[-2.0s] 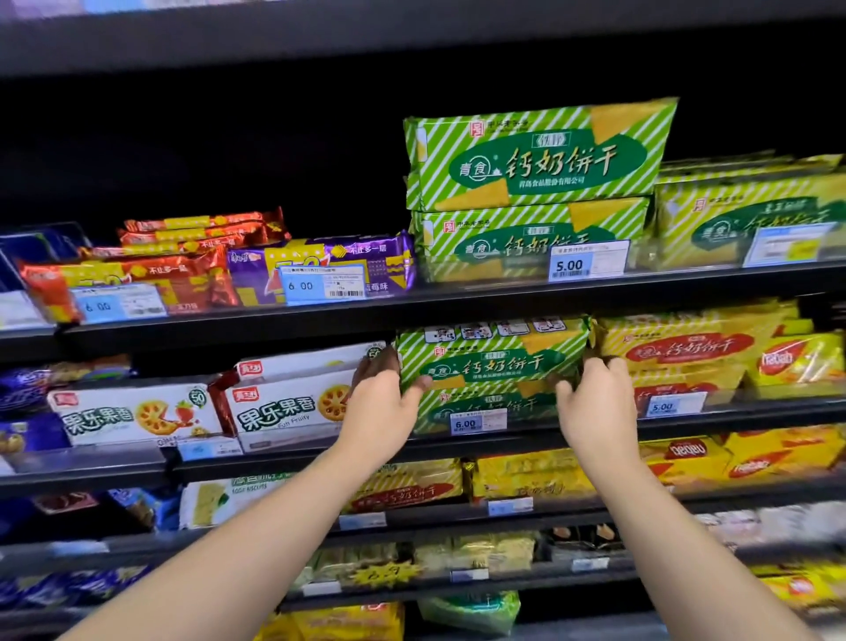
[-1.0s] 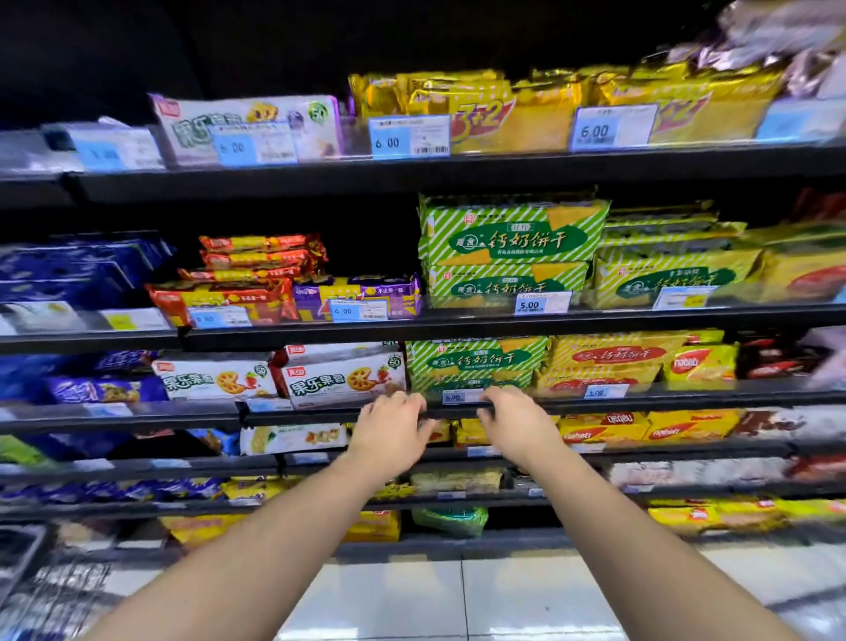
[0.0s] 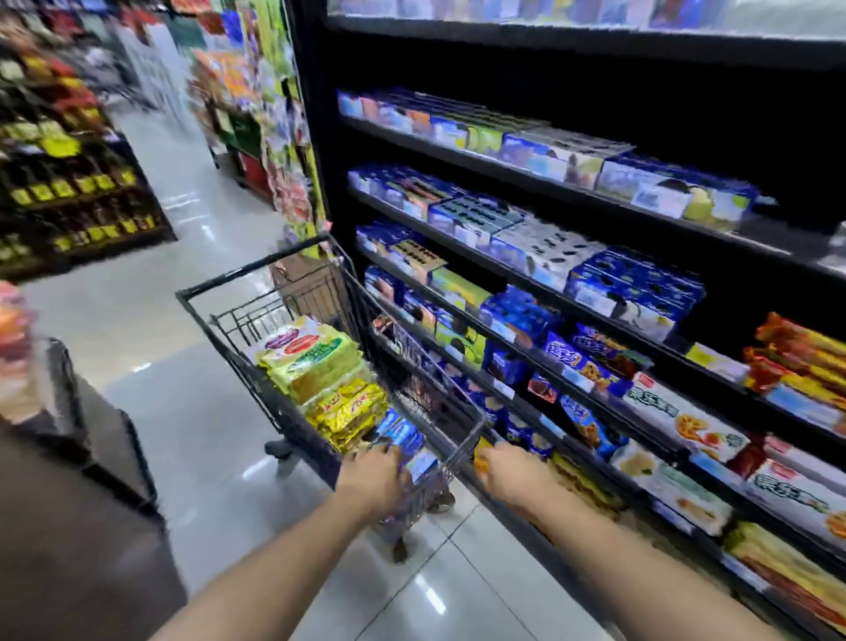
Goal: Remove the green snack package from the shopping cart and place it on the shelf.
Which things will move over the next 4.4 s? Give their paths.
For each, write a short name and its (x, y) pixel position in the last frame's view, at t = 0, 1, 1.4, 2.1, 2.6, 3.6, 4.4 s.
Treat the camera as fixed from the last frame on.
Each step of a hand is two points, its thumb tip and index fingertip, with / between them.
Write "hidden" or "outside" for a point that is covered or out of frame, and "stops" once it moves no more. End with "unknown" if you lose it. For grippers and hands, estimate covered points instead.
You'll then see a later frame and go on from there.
yellow-green biscuit package with green oval: (315, 354) (315, 354) (318, 354) (319, 359) (352, 354) (780, 577) hidden
left hand: (406, 470)/(396, 460) (313, 378)/(305, 370) (302, 389)/(300, 376) (296, 393)/(291, 369) (317, 367)/(317, 353) (717, 501)/(707, 524) unknown
right hand: (483, 471)/(485, 463) (351, 350)/(360, 346) (330, 343)/(347, 343) (327, 334)/(354, 348) (361, 346)/(368, 353) outside unknown

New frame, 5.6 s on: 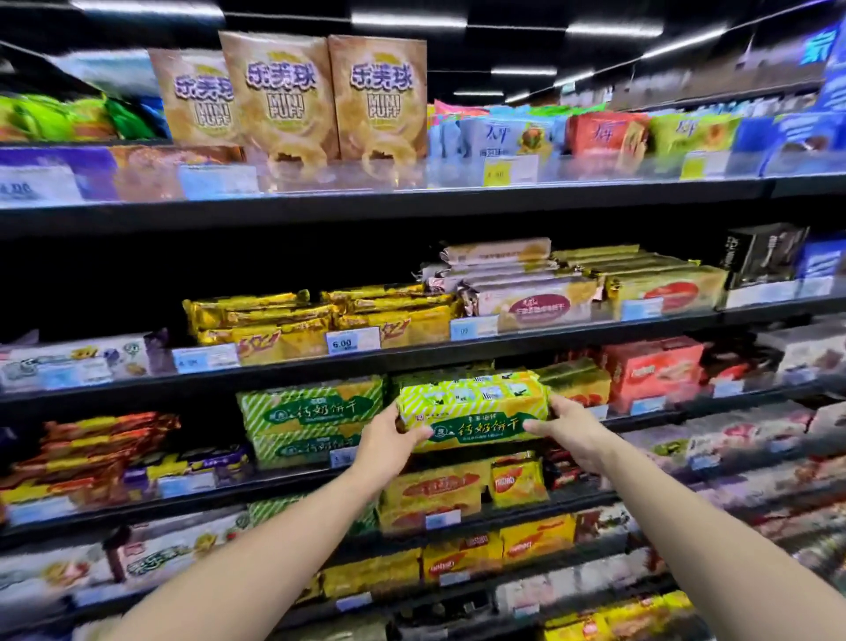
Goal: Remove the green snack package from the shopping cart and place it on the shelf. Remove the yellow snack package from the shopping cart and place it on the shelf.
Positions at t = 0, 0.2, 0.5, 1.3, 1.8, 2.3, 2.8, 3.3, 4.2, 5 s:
yellow-green biscuit package with green oval: (473, 412) (470, 401) (465, 390) (460, 388) (441, 393) stops
left hand: (431, 427)/(420, 417) (434, 419)/(409, 400) (425, 401)/(404, 410) (427, 412)/(424, 406) (423, 412)/(409, 397) (377, 496)/(377, 492) outside outside unknown
right hand: (522, 427)/(521, 407) (520, 410)/(514, 389) (505, 393)/(524, 392) (516, 391)/(525, 390) (506, 401)/(512, 389) (457, 472)/(459, 477) outside outside unknown

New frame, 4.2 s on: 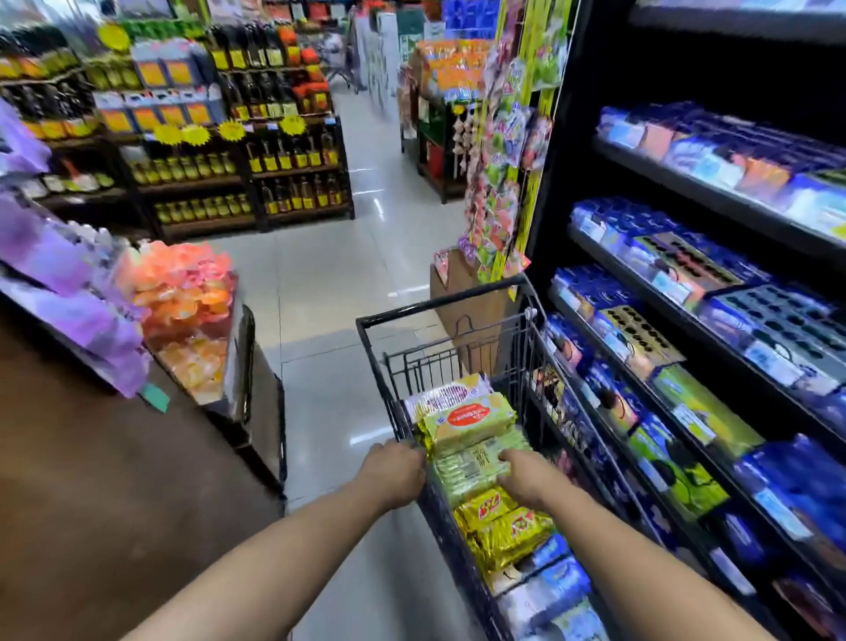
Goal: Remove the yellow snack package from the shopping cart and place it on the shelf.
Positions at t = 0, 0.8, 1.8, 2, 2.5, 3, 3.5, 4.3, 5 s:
yellow biscuit package with red oval: (467, 416) (472, 412) (456, 426) (459, 427) (561, 435) outside outside hidden hidden
left hand: (421, 466)/(415, 461) (448, 406)/(455, 394) (445, 422)/(460, 399) (449, 418)/(462, 402) (547, 376)/(544, 404) (731, 609)/(696, 640) outside unknown
right hand: (500, 477)/(501, 455) (497, 409)/(518, 402) (474, 392)/(503, 402) (479, 400)/(509, 402) (588, 430)/(605, 455) outside unknown

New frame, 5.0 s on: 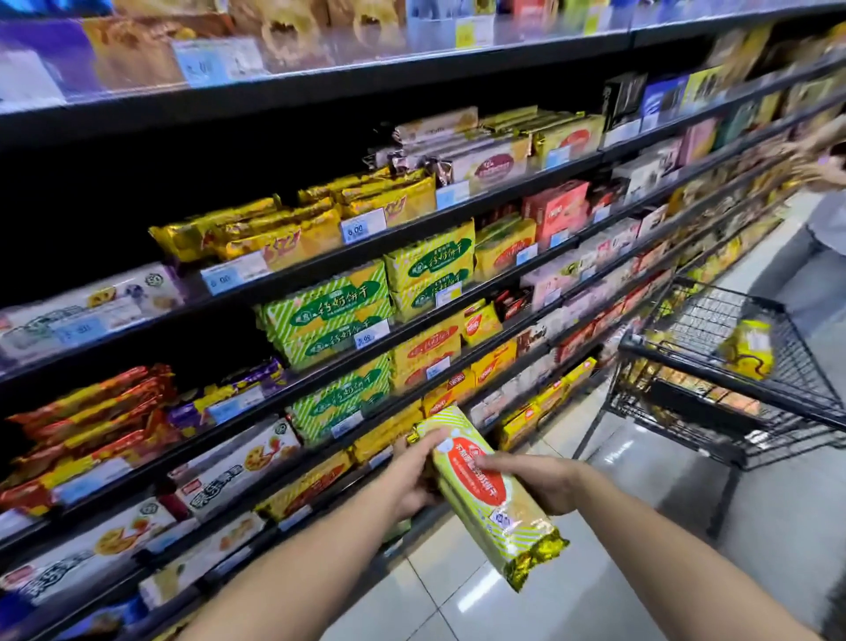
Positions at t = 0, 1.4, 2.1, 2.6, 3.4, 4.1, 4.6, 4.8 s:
yellow biscuit package with red oval: (484, 489) (574, 251) (576, 127) (576, 100) (579, 102) (578, 105) hidden hidden
left hand: (455, 431)/(430, 438) (544, 251)/(528, 265) (545, 148)/(528, 145) (554, 112)/(537, 113) (557, 123)/(532, 136) (518, 291)/(504, 290) (435, 506)/(414, 502) (356, 637)/(333, 640)
right hand: (471, 472)/(464, 490) (604, 260)/(596, 259) (612, 138)/(600, 122) (603, 109)/(593, 93) (602, 120)/(609, 130) (543, 273)/(544, 278) (461, 436)/(450, 427) (378, 540)/(369, 523)

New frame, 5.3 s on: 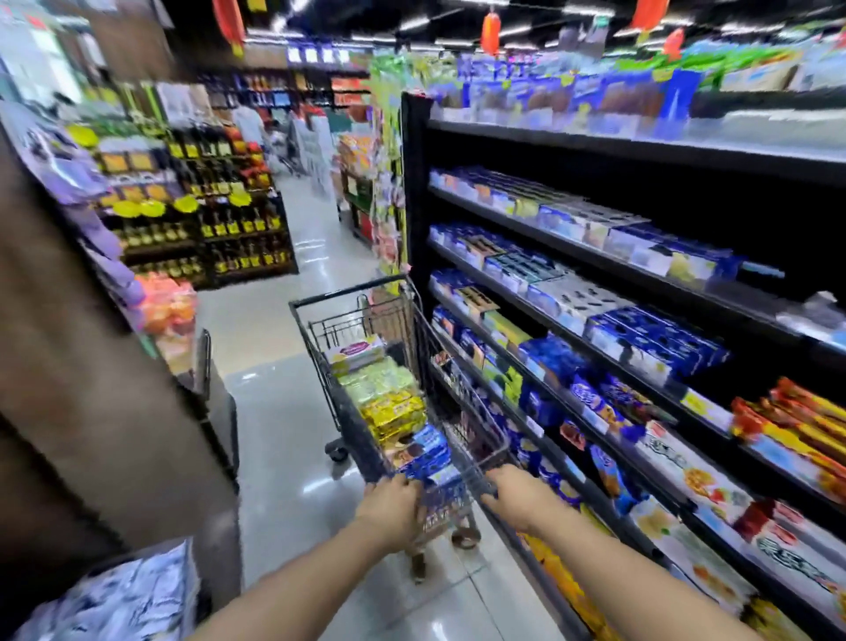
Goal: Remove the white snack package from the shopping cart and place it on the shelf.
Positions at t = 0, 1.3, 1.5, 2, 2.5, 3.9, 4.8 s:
white biscuit package with purple oval: (356, 349) (356, 349) (358, 348) (355, 358) (380, 349) outside hidden
left hand: (423, 505)/(416, 494) (342, 345)/(346, 342) (339, 354)/(345, 348) (338, 364)/(337, 360) (357, 341)/(356, 341) outside unknown
right hand: (484, 495)/(492, 491) (369, 332)/(385, 332) (365, 335)/(379, 337) (363, 335)/(382, 352) (388, 337)/(395, 346) outside unknown

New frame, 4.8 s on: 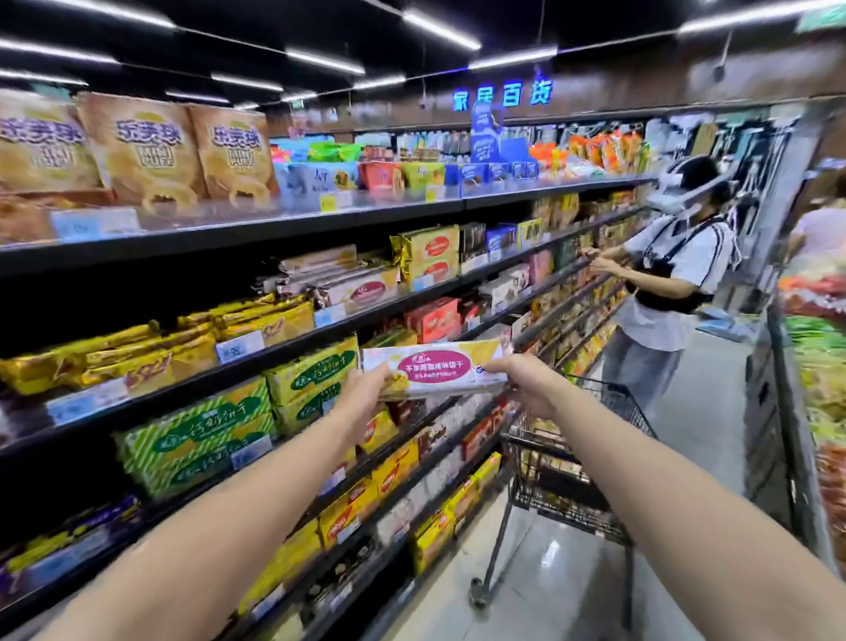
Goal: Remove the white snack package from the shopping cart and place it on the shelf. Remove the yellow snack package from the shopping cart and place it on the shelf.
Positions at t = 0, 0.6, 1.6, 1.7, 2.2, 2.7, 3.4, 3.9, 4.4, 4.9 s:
white biscuit package with purple oval: (435, 367) (382, 284) (359, 263) (360, 263) (361, 264) (361, 264) hidden hidden hidden hidden
left hand: (397, 371)/(390, 372) (350, 292)/(326, 279) (323, 287)/(322, 292) (326, 288)/(326, 291) (333, 296)/(311, 288) (280, 456)/(272, 456) unknown
right hand: (478, 370)/(483, 370) (422, 294)/(417, 281) (396, 260)/(399, 258) (395, 262)/(402, 260) (373, 300)/(385, 311) (312, 422)/(325, 428) outside unknown

